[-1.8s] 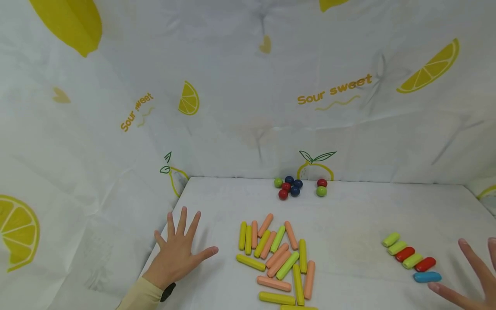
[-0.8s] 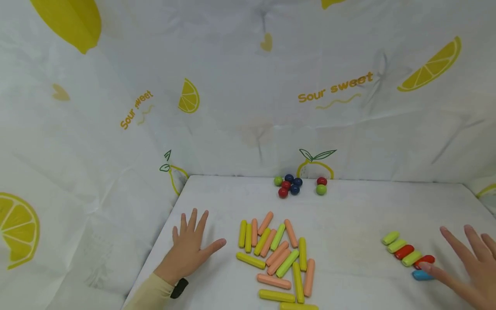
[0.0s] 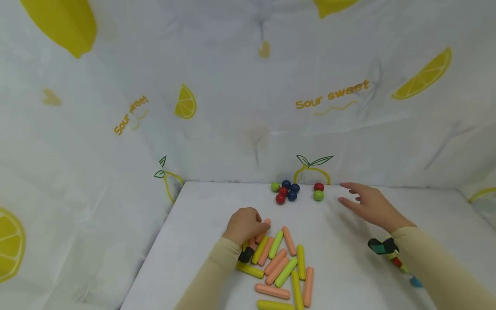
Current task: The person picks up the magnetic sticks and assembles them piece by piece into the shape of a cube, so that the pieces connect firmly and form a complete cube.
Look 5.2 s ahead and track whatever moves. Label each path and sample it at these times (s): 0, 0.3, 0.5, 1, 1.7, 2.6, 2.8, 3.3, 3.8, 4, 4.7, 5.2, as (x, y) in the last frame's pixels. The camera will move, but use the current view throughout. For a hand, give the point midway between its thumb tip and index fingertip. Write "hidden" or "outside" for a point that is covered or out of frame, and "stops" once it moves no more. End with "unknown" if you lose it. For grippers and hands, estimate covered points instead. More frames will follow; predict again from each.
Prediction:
pink magnetic stick: (263, 229) (264, 227) (263, 226) (269, 221) (274, 216) (285, 226) (287, 226) (302, 229) (309, 221) stops
red magnetic ball: (319, 187) (319, 187) (317, 186) (317, 184) (303, 201) (303, 225) (304, 224) (317, 228) (330, 224) stops
red magnetic ball: (281, 199) (281, 199) (281, 199) (281, 199) (281, 199) (281, 199) (281, 199) (281, 199) (282, 198) (282, 199) (285, 209) (292, 214)
left hand: (270, 228) (269, 232) (268, 233) (275, 226) (280, 220) (293, 229) (294, 230) (306, 231) (285, 198) (285, 198) (292, 211) (300, 217)
right hand: (345, 193) (330, 181) (324, 179) (321, 184) (307, 203) (308, 225) (307, 226) (313, 232) (325, 229) stops

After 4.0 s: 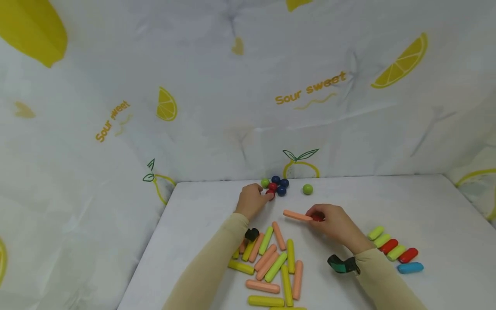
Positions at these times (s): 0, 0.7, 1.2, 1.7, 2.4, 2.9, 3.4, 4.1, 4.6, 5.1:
pink magnetic stick: (298, 216) (299, 215) (298, 217) (312, 229) (320, 223) stops
red magnetic ball: (318, 217) (319, 216) (317, 218) (323, 248) (329, 242) (326, 240) stops
red magnetic ball: (270, 195) (273, 205) (280, 210) (304, 210) (313, 206) stops
pink magnetic stick: (279, 236) (279, 236) (279, 236) (279, 236) (280, 238) (288, 212) (293, 206) stops
left hand: (274, 194) (280, 207) (288, 212) (305, 211) (287, 237) (295, 215) (299, 208) (302, 205) (282, 242) (271, 261)
right hand: (314, 222) (316, 222) (315, 225) (318, 228) (328, 224) stops

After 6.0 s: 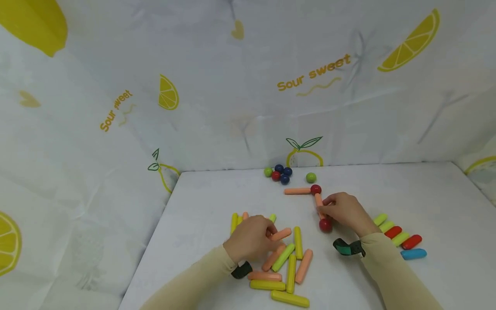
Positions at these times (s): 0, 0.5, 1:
pink magnetic stick: (279, 235) (304, 223) (306, 226)
left hand: (284, 244) (307, 225) (309, 229)

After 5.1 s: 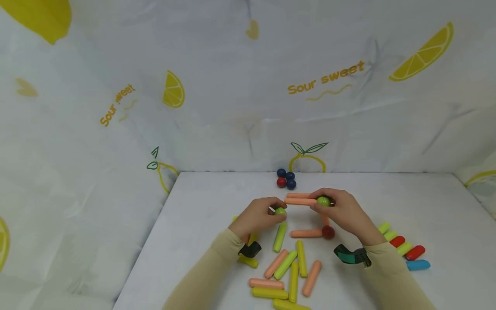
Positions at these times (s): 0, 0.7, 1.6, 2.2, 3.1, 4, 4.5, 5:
pink magnetic stick: (301, 201) (307, 211) (282, 213) stops
green magnetic ball: (323, 202) (325, 197) (281, 196) stops
green magnetic ball: (281, 212) (290, 223) (283, 228) stops
left hand: (291, 212) (301, 220) (291, 231) (289, 225) (288, 221) stops
right hand: (315, 203) (319, 198) (287, 195) (299, 196) (314, 235) (311, 233) stops

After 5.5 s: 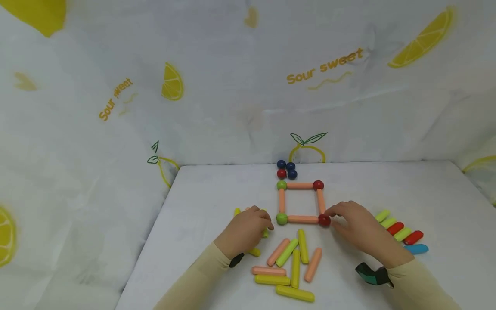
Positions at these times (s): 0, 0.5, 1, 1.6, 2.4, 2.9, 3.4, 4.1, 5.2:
long lime magnetic stick: (265, 232) (267, 231) (273, 226) (273, 226) (272, 221) (281, 214) (300, 196) (299, 199) (297, 204)
short lime magnetic stick: (402, 233) (402, 233) (397, 238) (357, 237) (296, 216) (299, 203) (311, 185) (310, 190) (309, 194)
left hand: (272, 229) (275, 231) (285, 229) (287, 229) (286, 223) (294, 215) (309, 198) (308, 200) (299, 205)
right hand: (335, 223) (410, 231) (405, 242) (363, 241) (302, 221) (307, 205) (321, 183) (320, 186) (319, 192)

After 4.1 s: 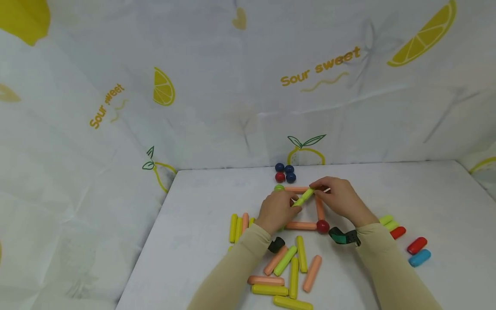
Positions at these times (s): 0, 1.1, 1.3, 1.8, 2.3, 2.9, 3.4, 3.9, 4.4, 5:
long lime magnetic stick: (297, 204) (295, 209) (294, 210) (290, 213) stops
pink magnetic stick: (245, 224) (245, 224) (245, 224) (245, 224) (245, 224) (245, 227) (252, 216) (270, 187) (274, 182) (275, 183)
pink magnetic stick: (312, 273) (312, 273) (312, 273) (312, 273) (312, 273) (311, 275) (312, 256) (315, 187) (318, 178) (315, 179)
left hand: (306, 205) (297, 211) (298, 212) (281, 212) (250, 228) (248, 227) (260, 212) (275, 183) (280, 178) (282, 184)
right hand: (318, 190) (317, 196) (317, 197) (317, 194) (307, 237) (319, 279) (318, 260) (320, 192) (323, 182) (320, 182)

